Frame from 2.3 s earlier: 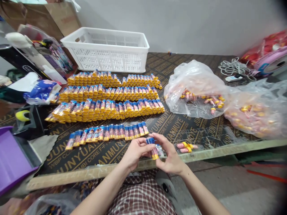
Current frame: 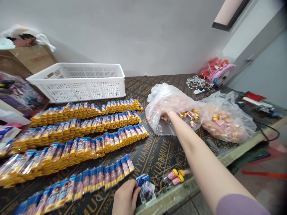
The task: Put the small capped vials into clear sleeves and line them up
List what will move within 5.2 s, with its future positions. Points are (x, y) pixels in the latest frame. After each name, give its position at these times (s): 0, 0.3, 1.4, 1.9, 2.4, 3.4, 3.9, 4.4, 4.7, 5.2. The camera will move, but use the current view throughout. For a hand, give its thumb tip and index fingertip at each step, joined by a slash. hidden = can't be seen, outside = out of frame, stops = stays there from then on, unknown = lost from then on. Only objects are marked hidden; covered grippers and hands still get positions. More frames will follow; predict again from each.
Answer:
pink vial with yellow cap: hidden hidden (142, 147) (153, 153) (131, 195) (135, 209) (135, 206) (118, 139) hidden hidden
clear sleeve with blue top: hidden hidden (133, 193) (124, 191) (121, 187) (133, 204) (134, 203) (117, 137) hidden hidden
pink vial with yellow cap: hidden hidden (162, 150) (162, 150) (162, 150) (162, 150) (162, 150) (162, 150) (162, 150) (168, 145)
left hand: (138, 185)/(137, 193) (137, 187)/(137, 194) (136, 197)/(134, 192) (119, 186)/(122, 187) (111, 180)/(116, 184) (138, 205)/(139, 198) (138, 205)/(138, 198) (140, 192)/(136, 189) (139, 190)/(135, 191) (137, 189)/(136, 194)

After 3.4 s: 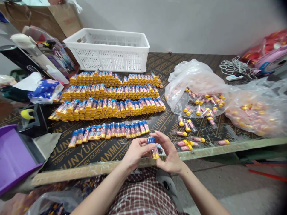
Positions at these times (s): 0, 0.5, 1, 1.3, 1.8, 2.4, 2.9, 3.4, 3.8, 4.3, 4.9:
pink vial with yellow cap: (153, 149) (153, 147) (142, 103) hidden hidden hidden hidden hidden hidden hidden hidden
clear sleeve with blue top: (152, 146) (153, 145) (141, 101) hidden hidden hidden hidden hidden hidden hidden hidden
pink vial with yellow cap: (181, 121) (181, 121) (181, 121) (181, 121) (185, 119) (175, 126) (159, 137) (148, 140) (152, 147) (153, 147) (160, 113)
clear sleeve with blue top: hidden hidden hidden hidden (154, 141) (155, 143) (143, 133) (145, 137) (151, 145) (153, 145) (160, 112)
left hand: (158, 145)/(157, 144) (157, 145)/(156, 144) (154, 145)/(150, 144) (153, 145)/(150, 145) (152, 144)/(150, 147) (153, 140)/(149, 139) (139, 127)/(138, 130) (142, 129)/(141, 130) (155, 142)/(153, 142) (157, 144)/(155, 143) (154, 143)/(151, 142)
right hand: (158, 157)/(156, 133) (158, 157)/(157, 133) (143, 109)/(138, 92) (142, 109)/(137, 94) (181, 119)/(182, 116) (178, 129)/(177, 126) (163, 147)/(162, 139) (158, 150)/(152, 143) (157, 155)/(156, 132) (157, 157)/(155, 133) (161, 122)/(161, 101)

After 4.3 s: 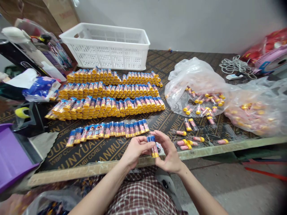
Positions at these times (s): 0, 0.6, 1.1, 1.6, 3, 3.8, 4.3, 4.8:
pink vial with yellow cap: (153, 147) (160, 113) (151, 99) hidden hidden hidden hidden hidden
clear sleeve with blue top: (152, 145) (160, 111) (150, 98) hidden hidden hidden hidden hidden
pink vial with yellow cap: (187, 125) (187, 125) (187, 125) (187, 121) (154, 140) (155, 146) (152, 144) (121, 97)
clear sleeve with blue top: hidden hidden hidden (152, 141) (144, 134) (154, 144) (151, 142) (122, 97)
left hand: (157, 144)/(155, 143) (154, 142)/(151, 142) (149, 143)/(150, 145) (149, 143)/(149, 145) (140, 127)/(140, 131) (158, 143)/(157, 143) (155, 140)/(155, 141) (128, 99)/(122, 94)
right hand: (157, 156)/(155, 132) (161, 121)/(161, 101) (150, 103)/(145, 88) (186, 123)/(186, 118) (160, 147)/(156, 139) (158, 155)/(157, 131) (157, 152)/(159, 128) unknown

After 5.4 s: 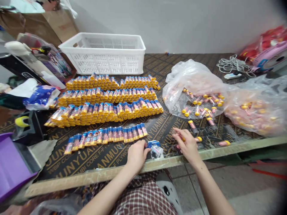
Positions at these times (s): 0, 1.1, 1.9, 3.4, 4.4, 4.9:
pink vial with yellow cap: (179, 135) (161, 140) (149, 149) (157, 103) hidden hidden
clear sleeve with blue top: (150, 145) (142, 135) (147, 144) (157, 102) hidden hidden
pink vial with yellow cap: hidden hidden hidden hidden (177, 132) (164, 148)
clear sleeve with blue top: hidden hidden hidden hidden (151, 147) (144, 140)
left hand: (150, 149)/(147, 150) (140, 133)/(139, 136) (150, 142)/(149, 139) (147, 149)/(146, 152) (149, 145)/(144, 141) (141, 135)/(140, 138)
right hand: (175, 135)/(173, 130) (166, 149)/(165, 141) (157, 155)/(154, 138) (160, 107)/(157, 93) (176, 133)/(172, 125) (161, 148)/(160, 139)

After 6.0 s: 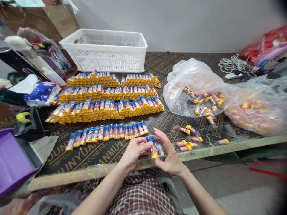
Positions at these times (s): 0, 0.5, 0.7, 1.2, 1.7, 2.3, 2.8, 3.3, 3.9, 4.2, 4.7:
pink vial with yellow cap: (152, 148) (153, 148) (150, 144) (131, 101) hidden hidden hidden hidden hidden hidden hidden
clear sleeve with blue top: (152, 146) (152, 146) (149, 142) (131, 99) hidden hidden hidden hidden hidden hidden hidden
pink vial with yellow cap: (185, 131) (185, 131) (185, 131) (180, 131) (181, 132) (172, 137) (166, 137) (156, 141) (154, 148) stops
clear sleeve with blue top: hidden hidden hidden hidden (149, 143) (150, 145) (146, 134) (142, 134) (153, 146) stops
left hand: (154, 143)/(154, 143) (156, 145)/(154, 144) (152, 138)/(149, 138) (137, 98)/(131, 94) (150, 146)/(146, 144) (145, 146)/(144, 148) (145, 132)/(142, 133) (139, 128)/(139, 133) (156, 143)/(154, 143) (158, 145)/(155, 145) (158, 146)/(155, 145)
right hand: (157, 156)/(156, 134) (156, 157)/(156, 134) (158, 149)/(163, 126) (178, 131)/(177, 126) (176, 130)/(176, 125) (169, 136)/(169, 130) (169, 145)/(169, 137) (161, 151)/(160, 143) (159, 155)/(159, 133) stops

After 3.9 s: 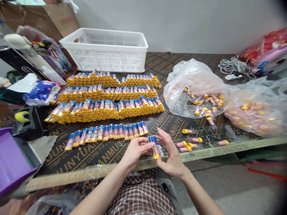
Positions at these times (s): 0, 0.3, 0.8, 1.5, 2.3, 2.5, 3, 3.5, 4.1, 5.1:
pink vial with yellow cap: (188, 131) (188, 131) (188, 131) (179, 132) (181, 132) (175, 132) (168, 136) (166, 141) (158, 137) (145, 142)
clear sleeve with blue top: hidden hidden hidden hidden (146, 144) (146, 145) (148, 145) (148, 145) (139, 135) (143, 138)
left hand: (156, 144)/(154, 144) (158, 146)/(155, 146) (158, 146)/(155, 146) (123, 102)/(118, 99) (144, 145)/(141, 144) (140, 146)/(140, 145) (144, 146)/(143, 143) (140, 144)/(143, 144) (141, 136)/(137, 134) (141, 133)/(139, 131)
right hand: (159, 156)/(159, 133) (159, 158)/(159, 135) (158, 157)/(159, 134) (179, 133)/(179, 130) (179, 133)/(177, 127) (175, 132)/(171, 127) (165, 136)/(165, 129) (163, 141)/(160, 140) (162, 144)/(161, 135) (155, 150)/(149, 143)

